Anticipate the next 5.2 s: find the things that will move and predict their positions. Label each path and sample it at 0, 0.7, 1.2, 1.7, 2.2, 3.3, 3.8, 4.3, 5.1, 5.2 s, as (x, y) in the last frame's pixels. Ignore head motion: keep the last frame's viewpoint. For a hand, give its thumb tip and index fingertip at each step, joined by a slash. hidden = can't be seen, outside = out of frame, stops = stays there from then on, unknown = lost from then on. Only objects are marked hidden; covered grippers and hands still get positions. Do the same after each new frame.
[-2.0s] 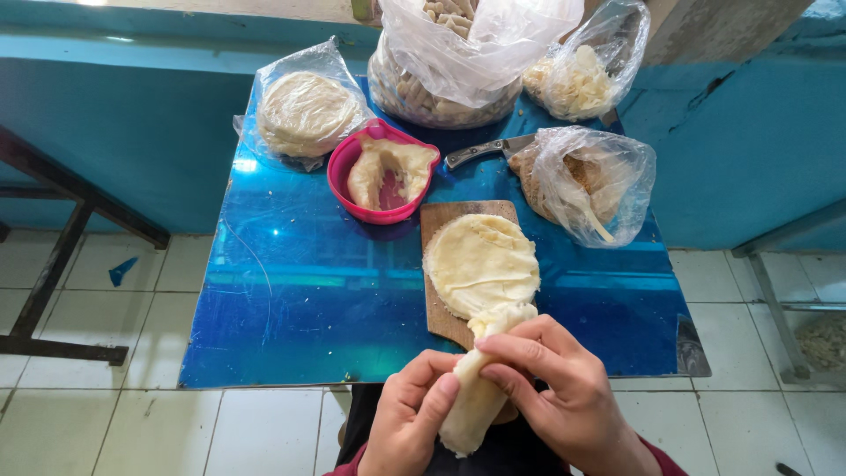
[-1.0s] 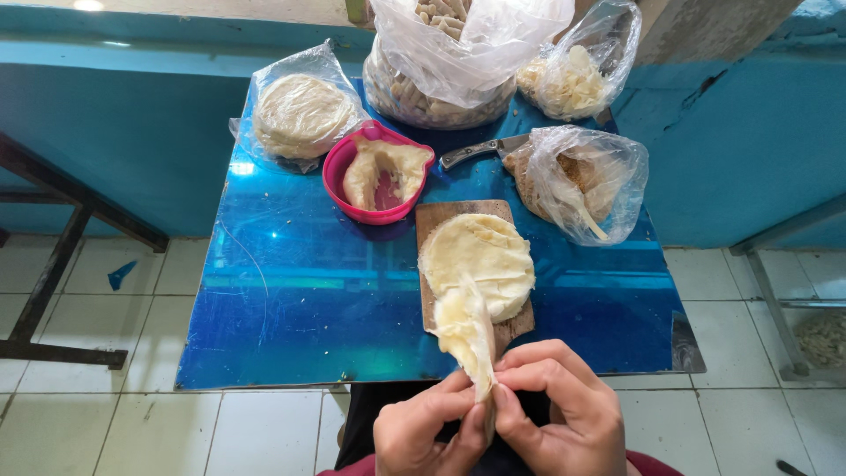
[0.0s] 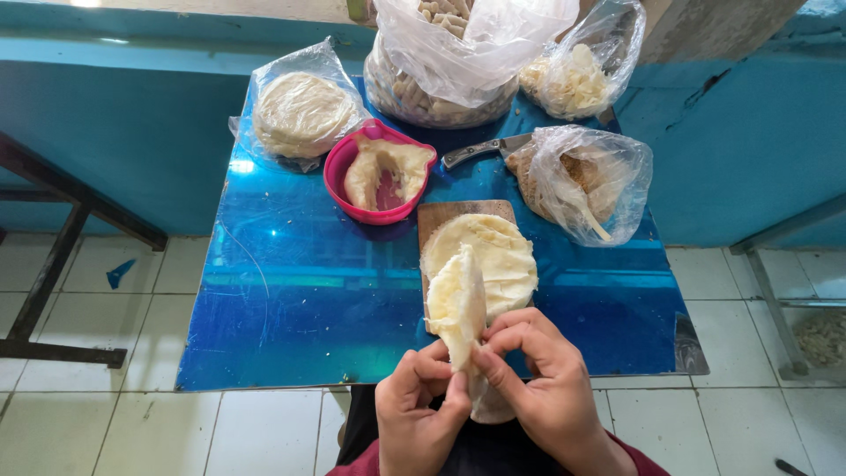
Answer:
stack of round pastry wrappers: (457, 311) (449, 327) (446, 334) (452, 335) (456, 350) (435, 371) (431, 371) (401, 359) (296, 332) (299, 332)
thin round pastry wrapper: hidden hidden hidden hidden (479, 350) (475, 332) (484, 338) (501, 325) (521, 157) (486, 226)
left hand: (465, 376)/(452, 373) (481, 381)/(451, 357) (453, 365)/(437, 324) (448, 379)/(438, 315) (443, 392)/(451, 322) (425, 360)/(439, 323) (416, 355)/(431, 322) (356, 350)/(374, 315) (225, 320)/(270, 289) (235, 314)/(273, 287)
right hand: (478, 360)/(489, 356) (471, 379)/(485, 331) (469, 366)/(466, 348) (471, 355)/(470, 349) (479, 345)/(485, 324) (487, 308)/(477, 295) (512, 304)/(484, 285) (564, 281)/(528, 264) (541, 186)/(542, 179) (484, 273)/(473, 255)

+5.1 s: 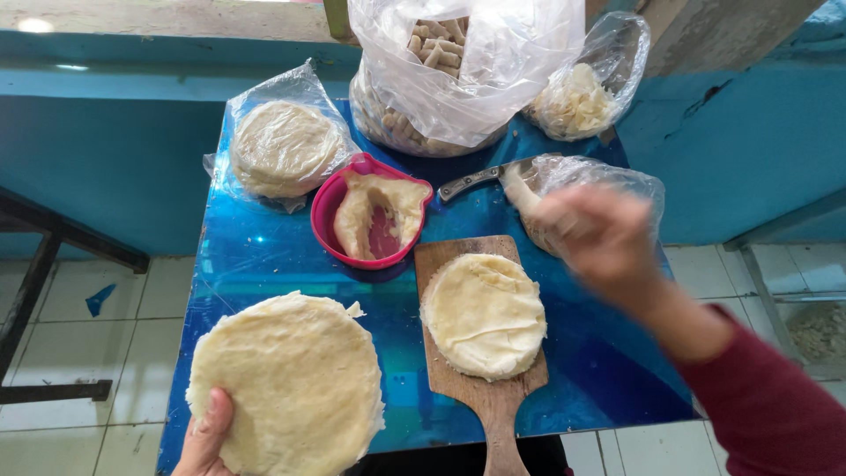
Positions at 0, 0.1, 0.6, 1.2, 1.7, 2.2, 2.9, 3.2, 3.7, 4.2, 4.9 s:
stack of round pastry wrappers: (288, 386) (291, 384) (322, 372) (381, 331) (422, 339) (434, 349) (440, 353) (440, 350) (444, 349) (445, 351) (454, 368)
thin round pastry wrapper: (526, 201) (490, 272) (479, 303) (480, 314) (490, 314) stops
thin round pastry wrapper: hidden hidden hidden hidden hidden hidden hidden (452, 393) (467, 381) (475, 387) (477, 400)
left hand: (210, 384)/(258, 338) (220, 376)/(262, 334) (256, 371)/(277, 334) (321, 343)/(363, 302) (341, 352)/(409, 309) (424, 404)/(420, 315) (465, 417)/(430, 326) (445, 396)/(409, 320) (452, 399)/(413, 317) (460, 394)/(417, 317) (488, 423)/(447, 329)
right hand: (546, 224)/(547, 216) (486, 311)/(475, 293) (463, 363)/(454, 333) (491, 346)/(479, 280) (473, 414)/(464, 397) (468, 418)/(468, 400) (476, 389)/(478, 386) (477, 401)/(476, 393) (478, 374)/(471, 372) (478, 401)/(477, 364) (481, 404)/(471, 392)

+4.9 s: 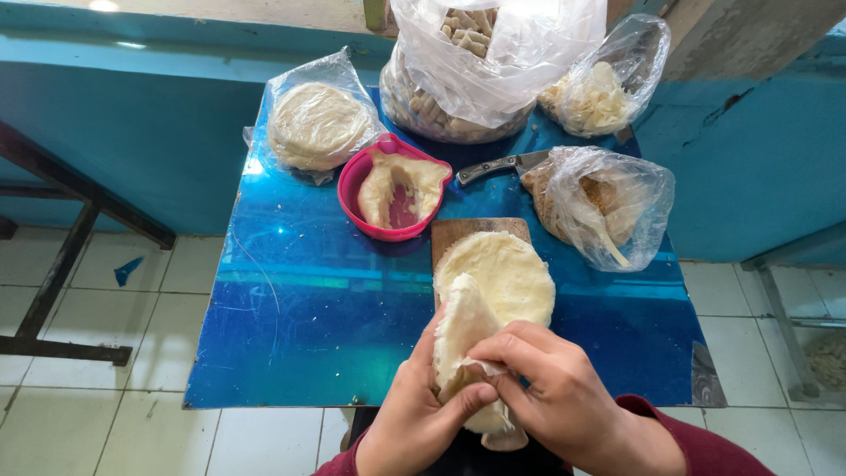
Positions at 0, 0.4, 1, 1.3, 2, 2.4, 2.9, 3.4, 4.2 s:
stack of round pastry wrappers: (461, 337) (441, 344) (456, 344) (444, 345) (465, 345) (459, 341) (457, 350) (440, 340) (387, 344)
thin round pastry wrapper: (481, 366) (483, 366) (483, 371) (493, 353) (491, 368) (486, 354) (493, 355) (485, 337) (496, 339)
left hand: (490, 391)/(457, 302) (449, 358)/(435, 304) (450, 368)/(454, 307) (445, 351)/(442, 306) (455, 356)/(463, 323) (456, 348)/(456, 317) (480, 367)/(460, 339) (443, 346)/(443, 316) (336, 320)/(360, 299)
right hand: (485, 371)/(476, 357) (498, 352)/(499, 341) (481, 362)/(480, 336) (499, 336)/(498, 331) (473, 364)/(485, 337) (487, 359)/(494, 333) (482, 349)/(491, 346) (489, 351)/(492, 329) (557, 299)/(519, 294)

